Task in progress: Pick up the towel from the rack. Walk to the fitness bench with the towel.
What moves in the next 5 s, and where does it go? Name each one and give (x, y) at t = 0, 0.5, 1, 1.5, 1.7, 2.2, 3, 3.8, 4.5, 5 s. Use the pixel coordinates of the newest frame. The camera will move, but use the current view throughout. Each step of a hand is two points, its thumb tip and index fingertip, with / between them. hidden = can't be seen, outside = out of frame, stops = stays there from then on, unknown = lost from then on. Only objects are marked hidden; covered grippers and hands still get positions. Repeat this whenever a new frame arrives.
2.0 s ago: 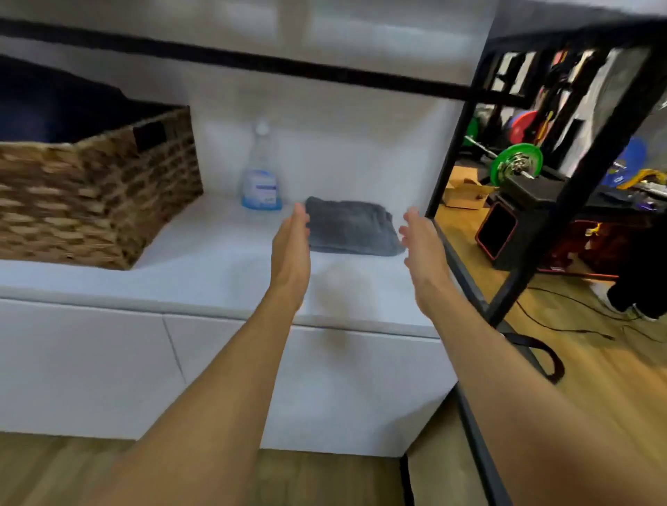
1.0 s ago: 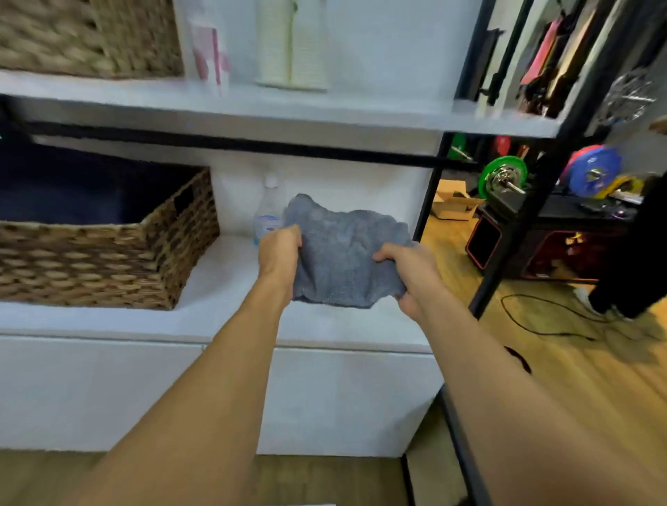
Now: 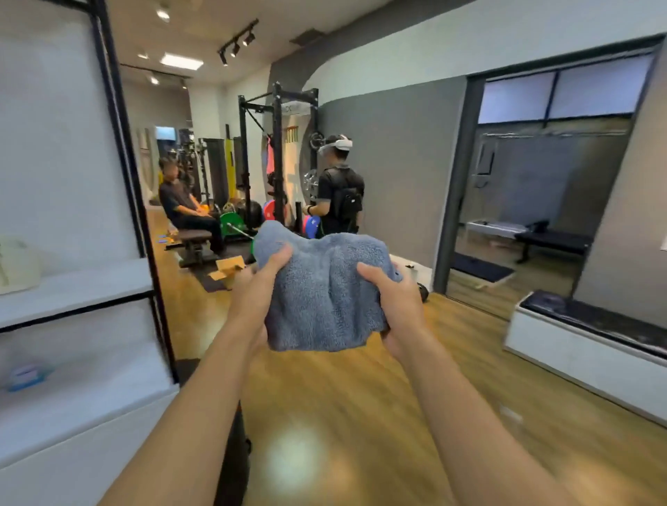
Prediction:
gray-blue towel: (323, 291) (539, 263) (547, 239) (529, 218) (528, 212) (527, 205) (533, 205) (550, 201) (546, 211) (539, 222)
left hand: (292, 248)/(291, 260) (518, 234)/(528, 236) (535, 220)/(540, 226) (520, 207)/(525, 211) (519, 203)/(526, 205) (520, 197)/(523, 201) (529, 199)/(531, 203) (545, 195)/(546, 200) (541, 206)/(541, 209) (535, 218)/(533, 219)
right hand: (355, 267)/(362, 261) (582, 258)/(564, 262) (561, 233)/(555, 236) (543, 211)/(539, 214) (539, 207)/(537, 210) (536, 199)/(535, 202) (539, 200)/(540, 204) (554, 196)/(555, 200) (550, 207)/(550, 209) (541, 218)/(543, 220)

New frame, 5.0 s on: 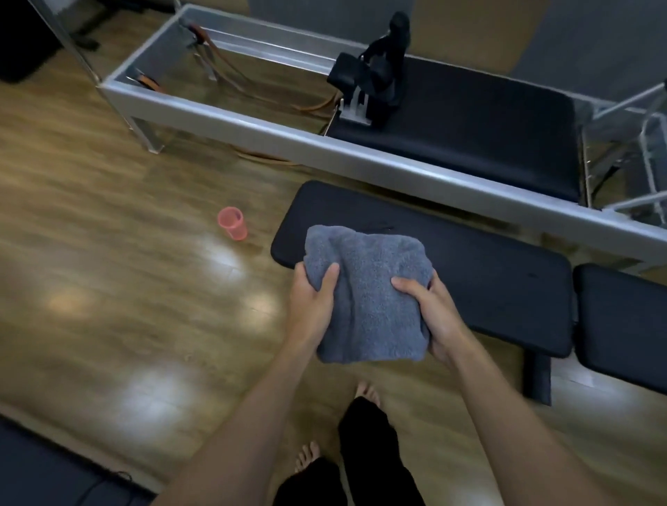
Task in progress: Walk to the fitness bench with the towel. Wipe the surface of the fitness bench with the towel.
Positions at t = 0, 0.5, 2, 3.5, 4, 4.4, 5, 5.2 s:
gray-blue towel: (369, 295) (392, 265) (337, 201) (352, 214) (359, 248) (375, 207) (381, 272) (387, 259)
left hand: (337, 264)/(327, 264) (375, 245)/(370, 243) (292, 206)/(297, 200) (307, 198)/(308, 192) (338, 208)/(339, 194) (330, 203)/(335, 194) (356, 213)/(362, 206) (357, 202)/(362, 196)
right hand: (388, 280)/(401, 265) (400, 256)/(414, 246) (307, 191)/(321, 176) (333, 211)/(344, 195) (339, 242)/(353, 226) (356, 192)/(368, 186) (359, 265)/(373, 250) (362, 246)/(378, 233)

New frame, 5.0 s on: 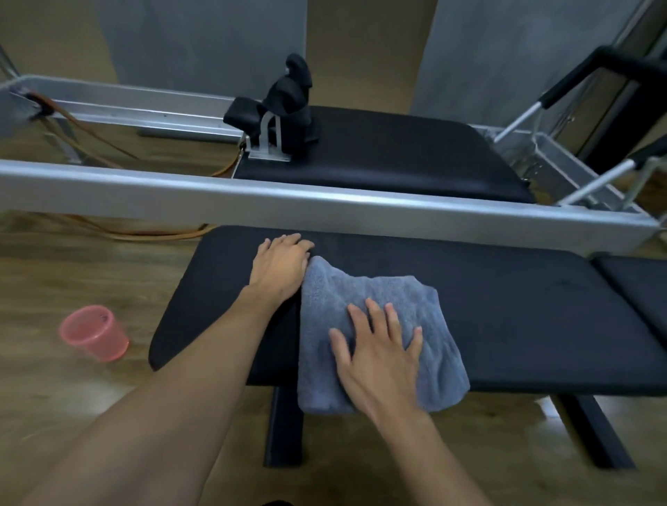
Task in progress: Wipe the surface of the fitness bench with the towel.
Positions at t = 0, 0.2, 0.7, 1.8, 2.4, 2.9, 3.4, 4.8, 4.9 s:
gray-blue towel: (377, 336) (378, 311) (373, 249) (415, 255) (480, 346) (451, 258) (523, 351) (587, 369) (585, 354)
left hand: (304, 251)/(309, 241) (300, 237)/(305, 230) (293, 238)/(295, 231) (348, 239)/(349, 233) (382, 229)/(375, 233) (376, 229)/(372, 236) (423, 237)/(417, 240) (474, 244)/(440, 244) (474, 240)/(439, 243)
right hand: (337, 333)/(350, 302) (330, 299)/(347, 274) (339, 239)/(352, 229) (389, 247)/(397, 234) (438, 329)/(451, 301) (423, 239)/(430, 231) (494, 339)/(496, 310) (565, 357)/(554, 321) (559, 337)/(546, 306)

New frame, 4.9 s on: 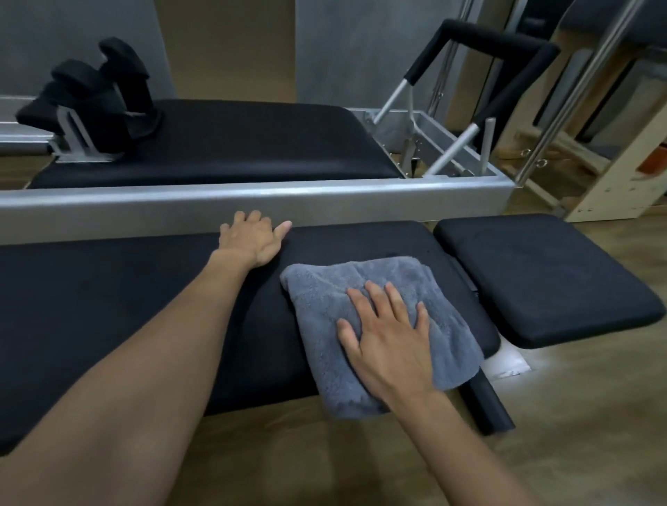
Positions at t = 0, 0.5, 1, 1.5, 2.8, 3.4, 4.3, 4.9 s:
gray-blue towel: (380, 332) (352, 243) (434, 338) (406, 241) (480, 235) (548, 300) (612, 312) (537, 226)
left hand: (286, 222)/(263, 231) (278, 220)/(261, 228) (335, 221)/(327, 230) (335, 220)/(324, 232) (416, 218)/(405, 223) (442, 220)/(421, 225) (489, 226)/(473, 229) (479, 225)/(469, 218)
right hand: (343, 319)/(349, 284) (328, 231)/(334, 220) (409, 332)/(409, 301) (382, 225)/(389, 219) (444, 218)/(447, 211) (511, 290)/(502, 270) (583, 301)/(565, 282) (509, 207)/(506, 208)

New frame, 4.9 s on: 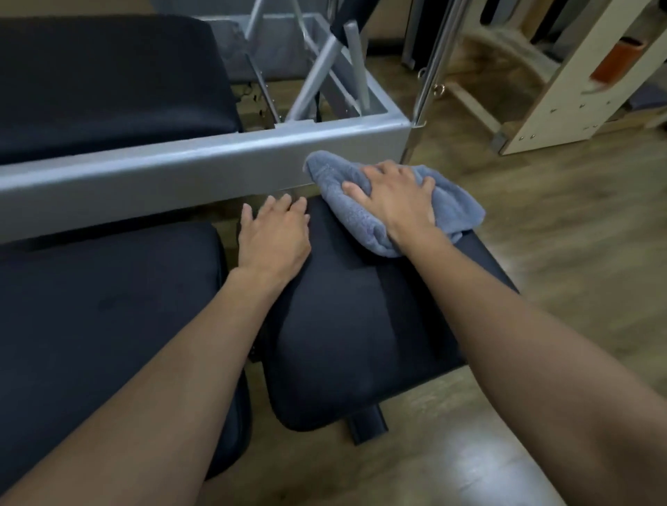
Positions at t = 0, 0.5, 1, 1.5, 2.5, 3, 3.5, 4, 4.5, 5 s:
gray-blue towel: (394, 203) (458, 328) (424, 226) (440, 248) (328, 252) (337, 287) (406, 161) (410, 305) (416, 302) (417, 279)
left hand: (302, 215)/(299, 199) (296, 214)/(299, 199) (297, 211)/(300, 195) (297, 211)/(293, 194) (251, 201)/(223, 188) (274, 247)/(257, 248) (298, 238)/(352, 195) (364, 243)/(393, 230) (387, 262)/(388, 238) (275, 208)/(273, 204)
right hand: (348, 181)/(359, 176) (425, 316)/(426, 280) (386, 208)/(394, 190) (402, 238)/(408, 212) (255, 255)/(262, 211) (347, 229)/(376, 232) (498, 205)/(468, 170) (420, 231)/(422, 189) (435, 227)/(438, 201) (367, 253)/(373, 211)

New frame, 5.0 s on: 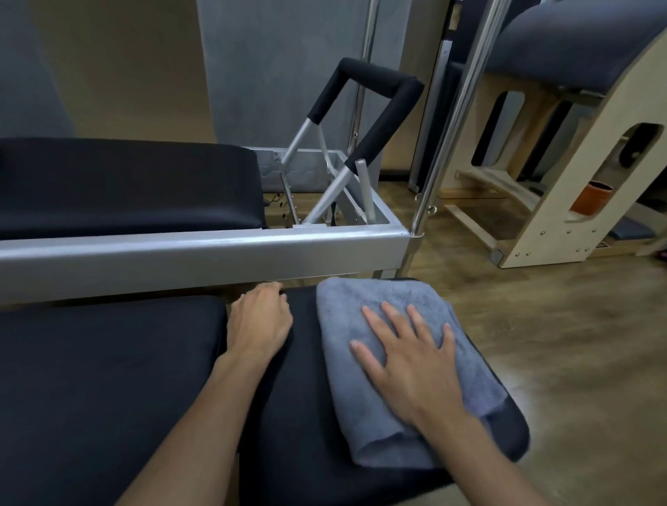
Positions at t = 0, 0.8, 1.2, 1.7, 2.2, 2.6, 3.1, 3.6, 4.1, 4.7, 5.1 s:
gray-blue towel: (404, 370) (432, 374) (423, 330) (388, 372) (356, 344) (320, 317) (317, 459) (290, 302) (204, 319) (50, 500) (145, 317)
left hand: (280, 291)/(279, 288) (276, 300)/(279, 300) (277, 298)/(276, 284) (273, 301)/(277, 302) (248, 305)/(266, 295) (226, 281)/(240, 284) (262, 286)/(263, 311) (193, 271)/(198, 271) (1, 315)/(19, 309) outside/(1, 324) outside/(14, 313)
right hand: (357, 339)/(367, 301) (404, 371)/(408, 350) (381, 302)/(395, 302) (341, 347)/(349, 342) (307, 316)/(317, 309) (275, 295)/(286, 295) (254, 452)/(268, 443) (250, 269)/(261, 270) (137, 285)/(166, 282) outside/(35, 452) (83, 286)/(116, 288)

